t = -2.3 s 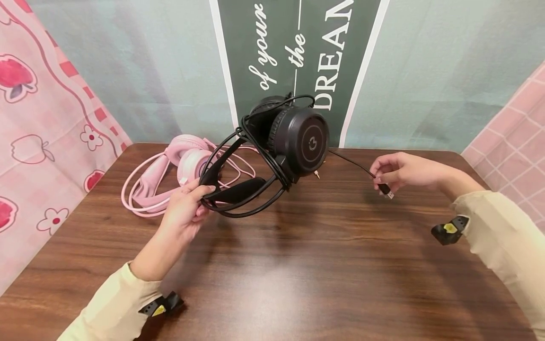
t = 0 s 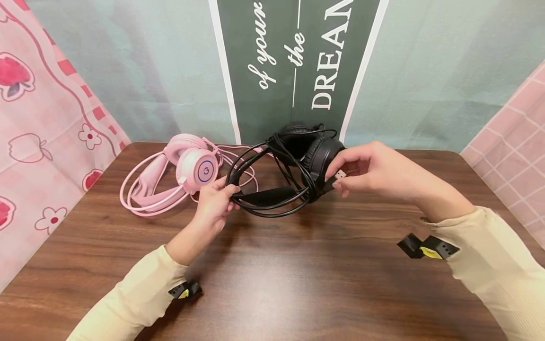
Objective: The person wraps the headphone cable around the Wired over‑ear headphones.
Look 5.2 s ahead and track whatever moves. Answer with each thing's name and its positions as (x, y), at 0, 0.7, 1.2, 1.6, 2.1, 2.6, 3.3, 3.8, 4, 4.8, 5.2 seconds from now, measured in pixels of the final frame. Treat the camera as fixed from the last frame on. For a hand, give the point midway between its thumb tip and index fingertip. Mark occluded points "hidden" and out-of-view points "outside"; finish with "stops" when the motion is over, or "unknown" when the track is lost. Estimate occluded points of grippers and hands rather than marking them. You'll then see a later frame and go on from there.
black wired headphones: (288, 170) (294, 184) (297, 190) (298, 193) (297, 193) (295, 194) (297, 192) (304, 190) (308, 189) (342, 167) (367, 159)
left hand: (244, 185) (251, 196) (254, 199) (257, 200) (261, 201) (263, 204) (262, 200) (266, 196) (266, 196) (259, 191) (239, 184)
right hand: (338, 184) (333, 177) (334, 185) (335, 193) (337, 199) (335, 201) (307, 223) (315, 224) (320, 223) (354, 191) (374, 179)

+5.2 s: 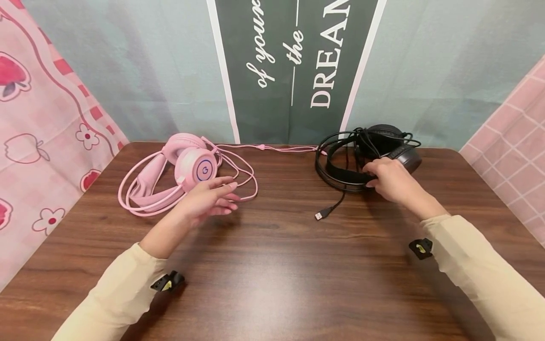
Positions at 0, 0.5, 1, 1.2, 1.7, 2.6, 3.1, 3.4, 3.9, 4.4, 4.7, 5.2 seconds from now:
black wired headphones: (366, 157) (391, 155) (404, 155) stops
pink wired headphones: (171, 172) (171, 172) (171, 172) (171, 172) (171, 172) (171, 172) (171, 172) (171, 173) (171, 174) (172, 174) (179, 176) (205, 181)
left hand: (238, 183) (219, 178) (201, 177) (193, 175) (168, 168) unknown
right hand: (374, 178) (398, 176) (414, 175) (413, 176) (397, 176) (350, 194) (338, 208) (333, 216) (325, 222) (324, 222) (326, 219) (327, 208)

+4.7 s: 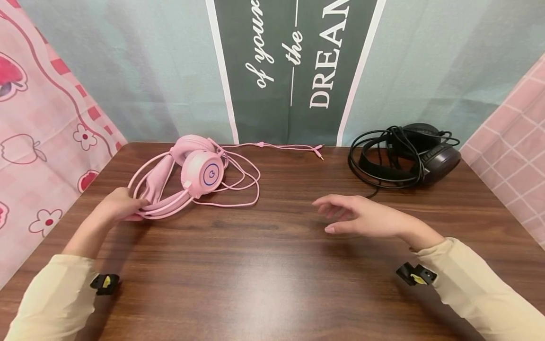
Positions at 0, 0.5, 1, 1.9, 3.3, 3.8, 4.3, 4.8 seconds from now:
pink wired headphones: (178, 176) (204, 182) (234, 186) (283, 194) (289, 196) stops
left hand: (148, 205) (167, 204) (193, 197) (240, 188) (260, 194) (255, 195) (251, 195) (246, 196)
right hand: (325, 219) (327, 209) (332, 201) (343, 189) (344, 188) (343, 193) stops

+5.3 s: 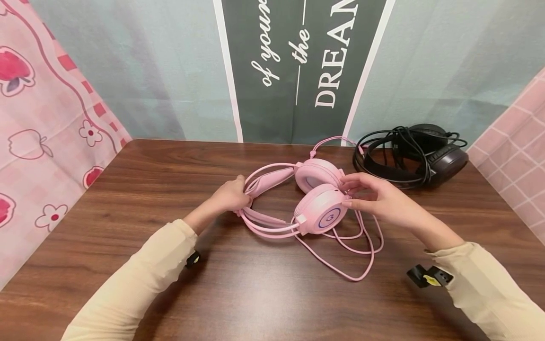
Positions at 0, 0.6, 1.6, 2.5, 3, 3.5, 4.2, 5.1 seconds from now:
left hand: (250, 195) (252, 209) (249, 206) (263, 195) (252, 197) (251, 195) (249, 195) (237, 186)
right hand: (349, 194) (352, 190) (356, 185) (358, 184) (358, 184) (360, 183) (362, 182) (370, 178)

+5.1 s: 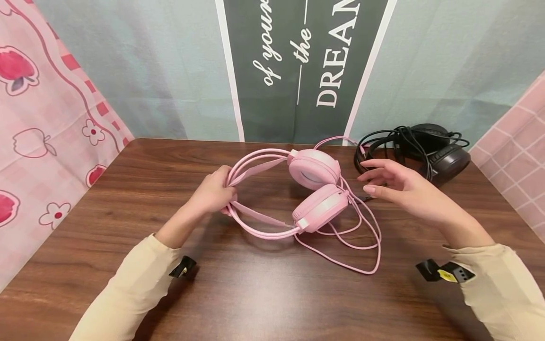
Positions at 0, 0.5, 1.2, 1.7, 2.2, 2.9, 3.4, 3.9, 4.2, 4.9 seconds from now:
pink wired headphones: (288, 193) (277, 179) (266, 189) (266, 196) (268, 200) (273, 209) (280, 216) (273, 210) stops
left hand: (238, 185) (226, 180) (210, 185) (209, 188) (211, 192) (218, 197) (224, 198) (218, 195) (212, 192) (215, 199)
right hand: (371, 178) (368, 184) (365, 198) (359, 196) (356, 195) (362, 168) (362, 154) (370, 163) (358, 203) (359, 178)

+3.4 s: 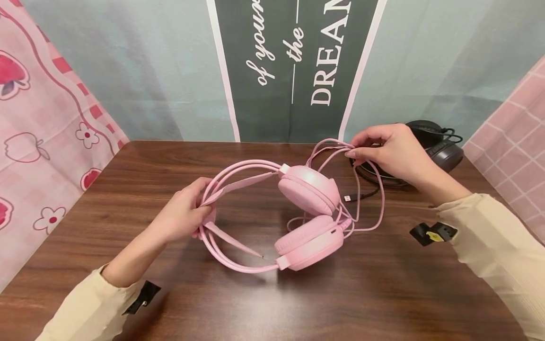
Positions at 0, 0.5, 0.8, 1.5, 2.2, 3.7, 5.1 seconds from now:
pink wired headphones: (274, 216) (268, 209) (263, 203) (266, 206) (272, 224) (266, 206) (267, 185)
left hand: (219, 199) (212, 196) (206, 193) (209, 200) stops
right hand: (355, 152) (363, 161) (352, 201) (353, 176) (366, 160) (345, 192) (351, 168)

